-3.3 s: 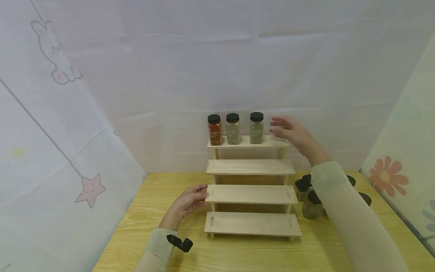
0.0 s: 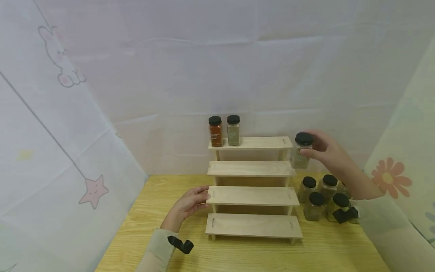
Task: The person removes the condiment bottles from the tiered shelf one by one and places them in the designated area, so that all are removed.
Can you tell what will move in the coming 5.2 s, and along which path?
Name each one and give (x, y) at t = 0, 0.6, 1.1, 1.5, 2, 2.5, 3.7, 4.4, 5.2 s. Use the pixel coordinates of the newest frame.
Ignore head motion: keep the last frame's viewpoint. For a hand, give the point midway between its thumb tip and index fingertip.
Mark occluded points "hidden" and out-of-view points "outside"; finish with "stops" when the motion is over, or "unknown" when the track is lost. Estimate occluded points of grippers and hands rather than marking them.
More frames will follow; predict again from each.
pale green spice jar with black lid: (302, 150) (319, 173) (329, 195) (332, 208) (329, 217) (325, 225) (326, 230) stops
right hand: (294, 142) (315, 164) (326, 187) (328, 201) (325, 212) (323, 218) (322, 224) (315, 179) (271, 139)

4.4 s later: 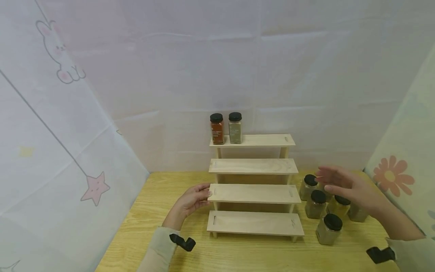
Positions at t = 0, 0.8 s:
right hand: (317, 177) (273, 136)

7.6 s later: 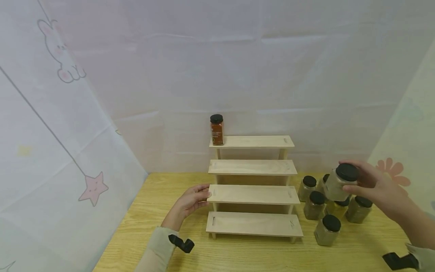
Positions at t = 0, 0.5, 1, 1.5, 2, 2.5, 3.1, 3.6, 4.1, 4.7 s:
pale green spice jar with black lid: (341, 183) (351, 191) (360, 199) (361, 205) (363, 209) (360, 215) (355, 224) (354, 227) stops
right hand: (336, 175) (347, 183) (355, 190) (357, 197) (358, 201) (355, 207) (350, 214) (349, 217) (348, 219) (352, 208)

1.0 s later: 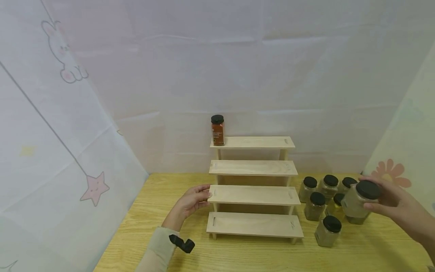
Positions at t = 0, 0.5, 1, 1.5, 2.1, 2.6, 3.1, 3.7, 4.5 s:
pale green spice jar with black lid: (360, 199) (362, 205) (363, 210) (360, 216) (356, 224) (355, 227) stops
right hand: (355, 191) (358, 198) (358, 202) (356, 208) (351, 215) (349, 218) (349, 220) (352, 209) (317, 165)

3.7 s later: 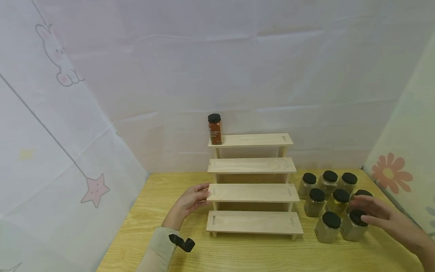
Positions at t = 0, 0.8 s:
right hand: (352, 205) (315, 162)

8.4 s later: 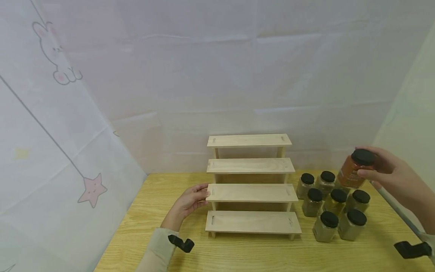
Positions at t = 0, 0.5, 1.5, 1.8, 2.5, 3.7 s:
red spice jar with black lid: (355, 168) (366, 178) (381, 194) (383, 199) (386, 212) (379, 224)
right hand: (352, 159) (363, 169) (376, 185) (379, 190) (383, 204) (373, 214)

